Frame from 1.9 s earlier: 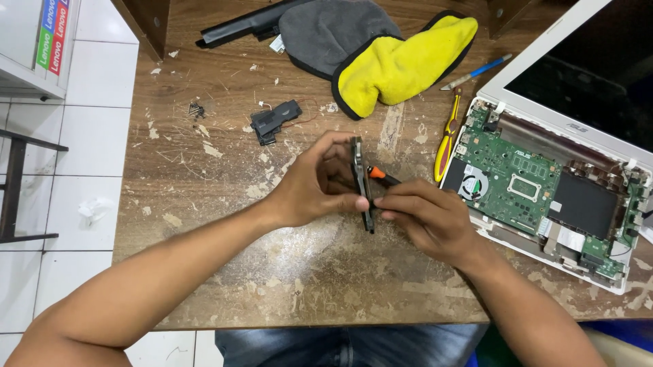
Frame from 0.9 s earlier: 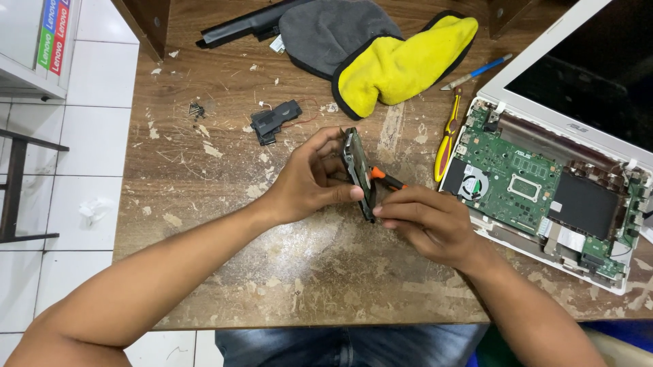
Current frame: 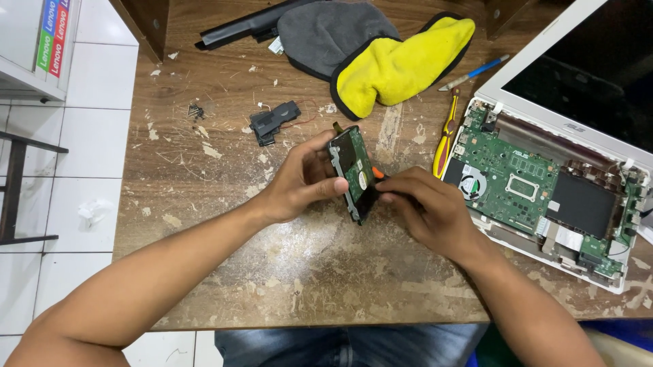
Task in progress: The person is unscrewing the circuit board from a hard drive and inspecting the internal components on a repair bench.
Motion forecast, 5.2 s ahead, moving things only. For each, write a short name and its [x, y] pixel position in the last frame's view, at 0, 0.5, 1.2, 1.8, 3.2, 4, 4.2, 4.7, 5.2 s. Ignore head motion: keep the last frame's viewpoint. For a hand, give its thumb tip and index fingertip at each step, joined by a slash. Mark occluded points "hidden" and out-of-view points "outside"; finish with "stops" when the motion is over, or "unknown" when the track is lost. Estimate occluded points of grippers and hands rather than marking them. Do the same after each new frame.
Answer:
hard drive with metal bracket and green circuit board: [354, 173] [360, 185] [354, 196] [355, 204] [360, 194] [355, 177] [359, 184] [359, 182] [363, 191]
left hand: [351, 186]/[358, 138] [351, 176]/[374, 158] [355, 181]/[380, 174] [357, 196]/[378, 171] [367, 207]/[359, 150] [360, 179]/[348, 132] [366, 196]/[354, 140] [364, 189]/[351, 138] [371, 208]/[363, 149]
right hand: [381, 193]/[374, 188] [386, 186]/[382, 181] [396, 181]/[389, 173] [403, 182]/[397, 171] [391, 213]/[382, 200] [376, 230]/[363, 221] [374, 225]/[364, 216] [384, 194]/[376, 191] [383, 194]/[380, 192]

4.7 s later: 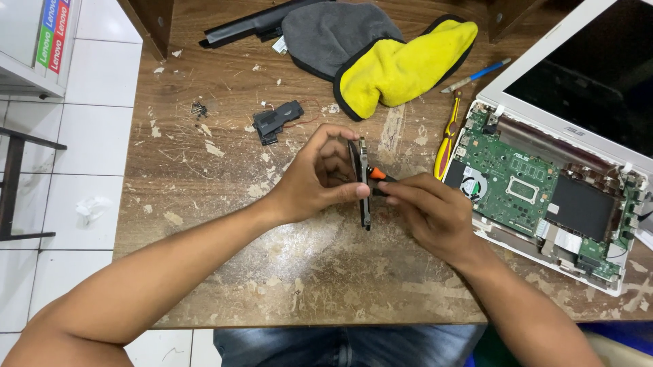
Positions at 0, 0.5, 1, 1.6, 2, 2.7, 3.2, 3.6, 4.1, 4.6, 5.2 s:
hard drive with metal bracket and green circuit board: [362, 182] [367, 192] [363, 188] [350, 195] [352, 193] [359, 197] [362, 193] [362, 191] [356, 173] [346, 159] [352, 174]
left hand: [367, 190]/[355, 138] [374, 209]/[367, 150] [371, 199]/[362, 143] [356, 194]/[364, 151] [362, 187]/[377, 147] [366, 195]/[375, 156] [369, 194]/[372, 149] [365, 189]/[369, 144] [356, 166]/[347, 126] [341, 145]/[334, 115] [351, 169]/[350, 126]
right hand: [387, 195]/[380, 191] [386, 195]/[384, 193] [379, 211]/[380, 209] [380, 168]/[376, 165] [384, 157]/[377, 153] [405, 169]/[395, 169] [371, 185]/[368, 185] [371, 190]/[365, 190] [370, 197]/[363, 197] [371, 198]/[364, 198] [361, 204]/[356, 200]

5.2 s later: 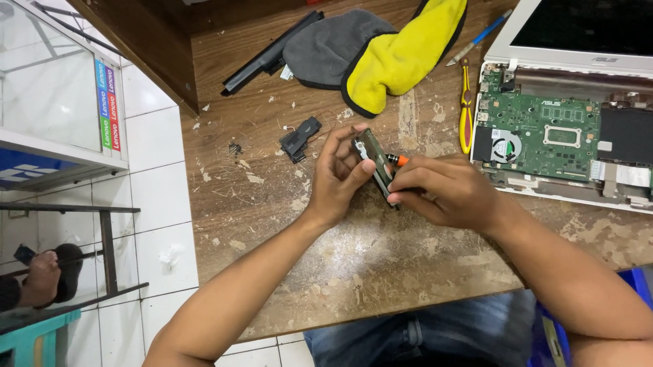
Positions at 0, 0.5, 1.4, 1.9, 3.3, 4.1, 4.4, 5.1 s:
hard drive with metal bracket and green circuit board: [377, 168] [392, 188] [398, 196] [391, 176] [406, 192] stops
left hand: [375, 164]/[366, 125] [395, 192]/[385, 142] [410, 213]/[397, 153] [405, 208]/[381, 136] [418, 226]/[403, 154] [419, 221]/[403, 163] [418, 225]/[423, 186] [417, 222]/[413, 186]
right hand: [393, 193]/[387, 190] [394, 179]/[392, 178] [404, 161]/[406, 161] [424, 183]/[416, 184] [416, 191]/[411, 193] [414, 175]/[403, 165] [418, 171]/[406, 161] [419, 168]/[405, 165]

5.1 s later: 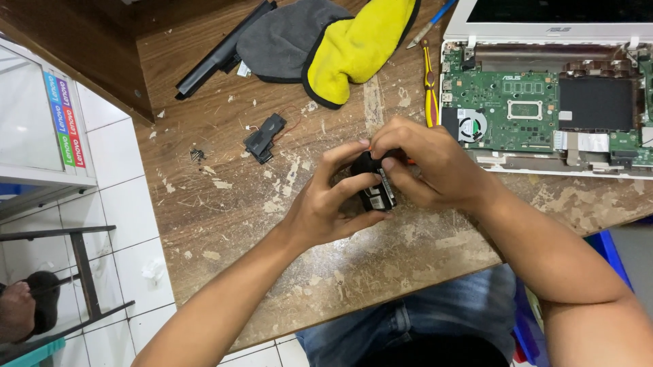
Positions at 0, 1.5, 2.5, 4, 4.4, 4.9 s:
right hand: [383, 158]/[369, 157] [391, 169]/[377, 167] [391, 179]/[374, 178] [390, 172]/[373, 173] [390, 177]/[378, 181] [385, 168]/[369, 170]

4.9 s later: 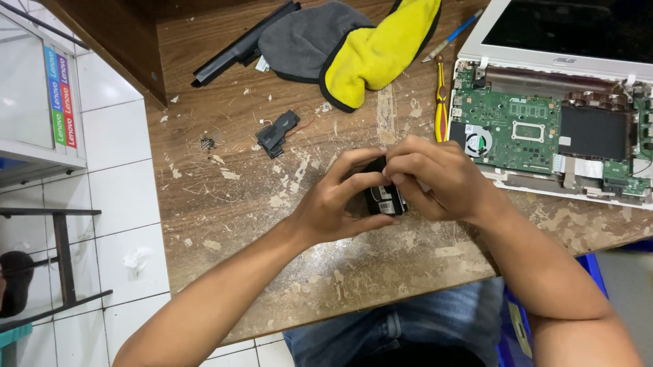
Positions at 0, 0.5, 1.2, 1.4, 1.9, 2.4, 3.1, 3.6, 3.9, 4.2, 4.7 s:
right hand: [398, 172]/[382, 172] [399, 178]/[381, 179] [402, 178]/[384, 177] [405, 177]/[384, 172] [401, 180]/[378, 177] [393, 182]/[377, 182] [389, 165]/[378, 170] [389, 168]/[378, 175] [387, 177]/[379, 181] [387, 167]/[378, 170] [386, 145]/[384, 148]

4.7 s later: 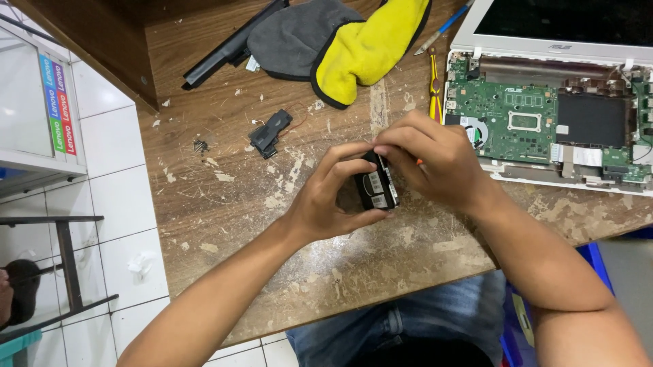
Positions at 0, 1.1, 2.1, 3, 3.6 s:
hard drive with metal bracket and green circuit board: [375, 181] [375, 188] [378, 189] [383, 188] [386, 190]
left hand: [388, 210]/[374, 165] [387, 220]/[376, 168] [387, 218]/[375, 164] [380, 217]/[355, 186] [386, 215]/[377, 170]
right hand: [377, 142]/[376, 145] [377, 141]/[371, 141] [377, 138]/[372, 147] [387, 142]/[381, 148] [383, 157]/[381, 155]

